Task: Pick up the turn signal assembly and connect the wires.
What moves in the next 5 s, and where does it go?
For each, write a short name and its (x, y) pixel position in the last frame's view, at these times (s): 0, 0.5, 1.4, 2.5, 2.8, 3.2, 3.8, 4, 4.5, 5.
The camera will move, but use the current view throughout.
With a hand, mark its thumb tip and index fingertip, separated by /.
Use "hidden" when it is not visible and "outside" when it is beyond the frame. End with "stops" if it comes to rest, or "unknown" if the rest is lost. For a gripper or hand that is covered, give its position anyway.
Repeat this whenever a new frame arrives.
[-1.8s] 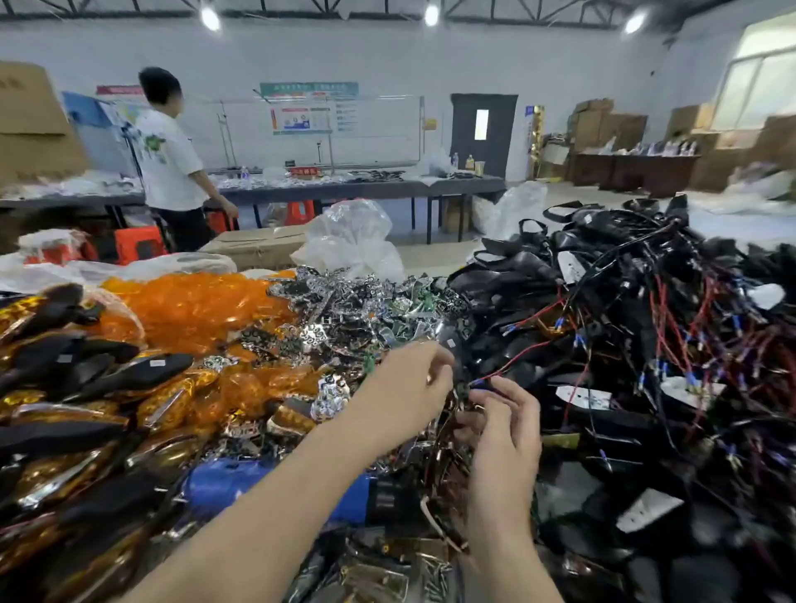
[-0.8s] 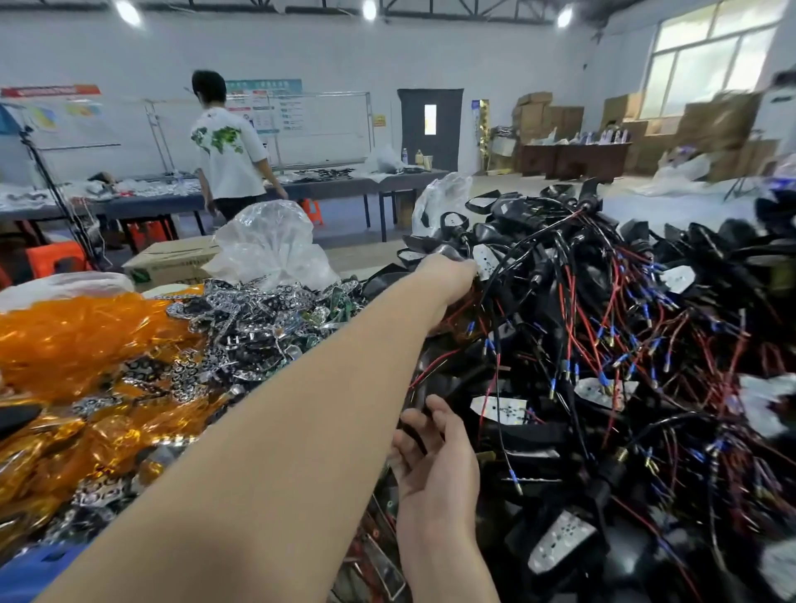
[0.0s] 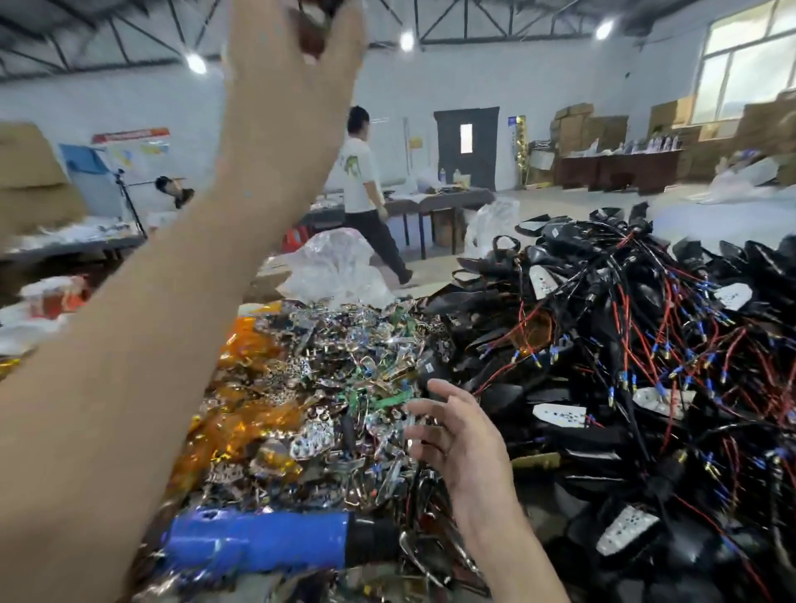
black turn signal housing with white LED board and wires: (318, 15) (437, 422) (447, 440) (418, 453) (420, 454) (405, 461) (422, 461) (412, 461) (428, 456) (425, 456)
left hand: (359, 65)/(344, 66) (419, 473)/(408, 444) (347, 503)/(343, 495) (341, 525)/(338, 515) (345, 529)/(341, 516) (309, 498)/(327, 487) (405, 590)/(403, 594) (362, 492)/(366, 485) (349, 511)/(348, 508) (346, 514)/(343, 509)
right hand: (447, 399)/(424, 384) (435, 404)/(402, 407) (461, 408)/(453, 404) (426, 423)/(419, 419) (429, 425)/(420, 420) (422, 422)/(414, 422) (428, 431)/(421, 427) (423, 429)/(412, 425) (435, 426)/(429, 423) (434, 430)/(429, 423)

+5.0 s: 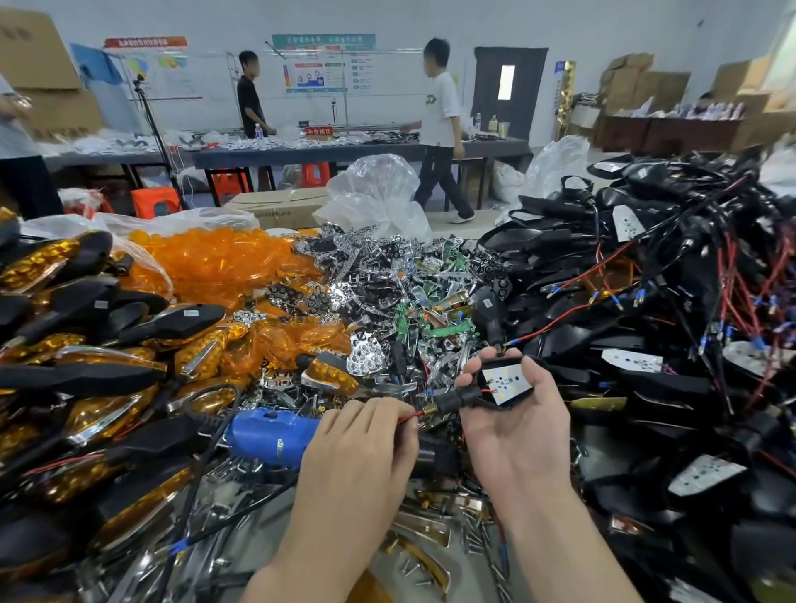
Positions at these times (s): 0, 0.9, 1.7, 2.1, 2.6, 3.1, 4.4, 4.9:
black turn signal housing with white LED board and wires: (500, 383) (499, 386) (495, 389) (485, 390) (469, 395) (484, 392) (461, 387) (460, 386)
chrome multi-hole LED reflector: (366, 354) (366, 354) (334, 340) (351, 368) (363, 397) (388, 422) (384, 430) (324, 392)
left hand: (415, 427)/(410, 424) (415, 419)/(419, 418) (362, 320)/(363, 339) (377, 361)/(369, 383) (393, 392)/(382, 400) (396, 431)/(401, 427) (386, 439)/(387, 407) (342, 397)/(363, 379)
right hand: (511, 358)/(503, 352) (507, 361)/(502, 356) (501, 362)/(500, 357) (491, 359)/(485, 355) (475, 362)/(466, 360) (490, 365)/(485, 362) (478, 361)/(454, 362) (473, 359)/(447, 354)

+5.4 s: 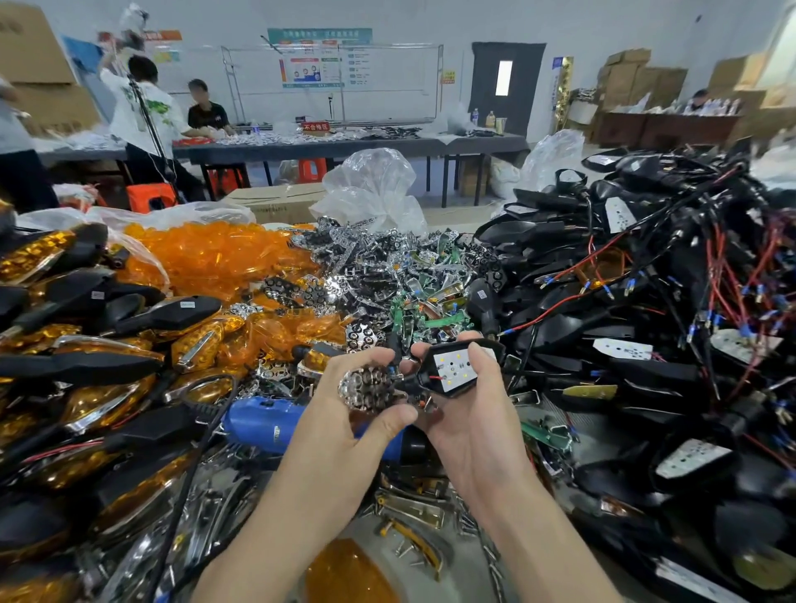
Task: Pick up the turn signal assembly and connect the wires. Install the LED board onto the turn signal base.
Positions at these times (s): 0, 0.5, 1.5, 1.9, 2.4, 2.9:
black turn signal housing with white LED board and wires: (453, 369) (450, 372) (432, 368) (430, 368) (435, 365) (441, 364)
chrome multi-hole LED reflector: (368, 388) (377, 372) (394, 378) (408, 376) (416, 373) (426, 367)
left hand: (416, 416)/(401, 360) (421, 395)/(399, 324) (423, 415)/(408, 358) (415, 412)/(404, 356) (431, 408)/(414, 352) (431, 401)/(420, 343)
right hand: (464, 345)/(451, 338) (459, 344)/(436, 337) (434, 352)/(418, 340) (420, 355)/(405, 338) (428, 359)/(408, 347) (442, 350)/(411, 337)

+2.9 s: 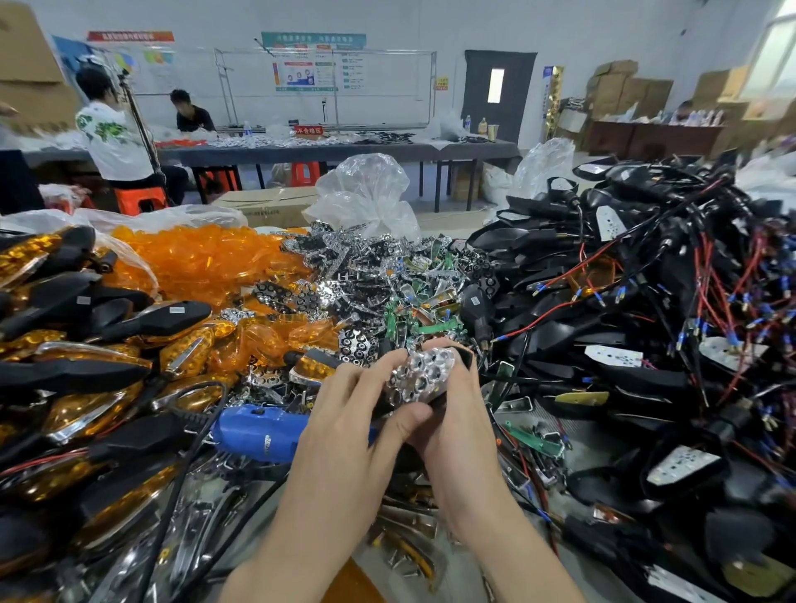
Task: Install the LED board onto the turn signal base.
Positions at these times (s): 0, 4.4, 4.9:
black turn signal housing with white LED board and wires: (435, 372) (429, 390) (426, 388)
left hand: (425, 409)/(415, 351) (411, 401)/(418, 361) (414, 404)/(418, 364)

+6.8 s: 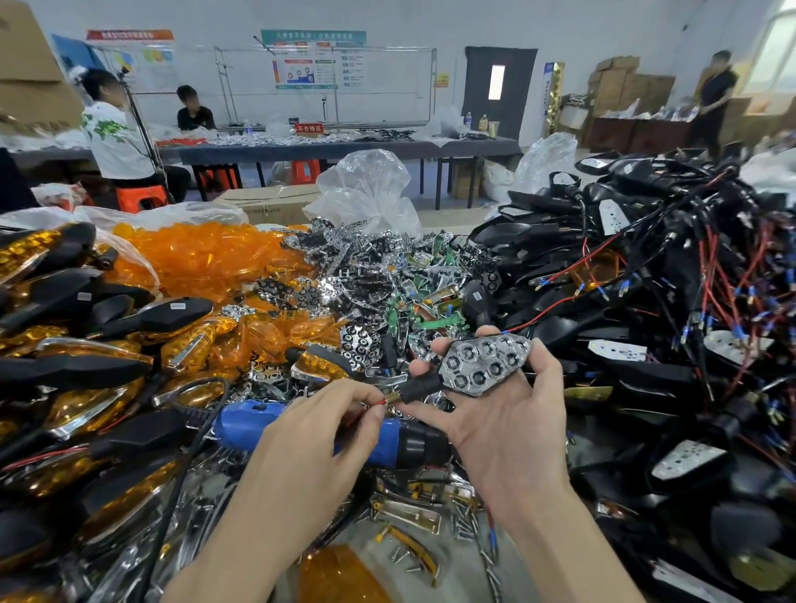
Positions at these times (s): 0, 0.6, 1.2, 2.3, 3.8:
left hand: (380, 421)/(382, 414) (368, 410)/(377, 407) (372, 403)/(378, 412) (369, 398)/(378, 411) (366, 394)/(378, 398)
right hand: (513, 334)/(469, 340) (511, 336)/(470, 341) (457, 362)/(467, 334) (435, 372)/(463, 338) (428, 373)/(452, 331)

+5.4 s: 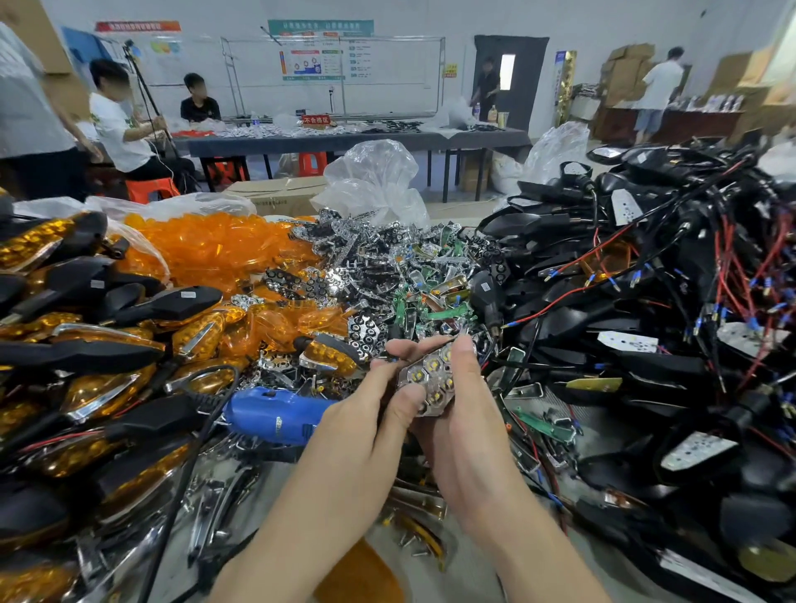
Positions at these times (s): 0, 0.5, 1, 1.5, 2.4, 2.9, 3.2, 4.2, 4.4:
black turn signal housing with white LED board and wires: (432, 380) (425, 389) (432, 384) (434, 385) (475, 371) (492, 367) (492, 367) (434, 387) (432, 387)
chrome multi-hole LED reflector: (432, 379) (425, 388) (433, 381) (435, 382) (482, 364) (500, 361) (500, 361) (434, 384) (432, 384)
left hand: (422, 390)/(438, 361) (417, 389)/(438, 353) (413, 389)/(426, 362) (416, 391)/(425, 357) (430, 413)/(433, 374) (426, 422)/(451, 364) (426, 430)/(445, 361) (417, 388)/(432, 364) (416, 389)/(432, 364)
right hand: (454, 331)/(401, 348) (472, 343)/(417, 332) (466, 333)/(423, 347) (472, 340)/(429, 340) (469, 334)/(467, 332) (483, 330)/(492, 326) (485, 328)/(493, 321) (462, 339)/(430, 352) (458, 341)/(427, 351)

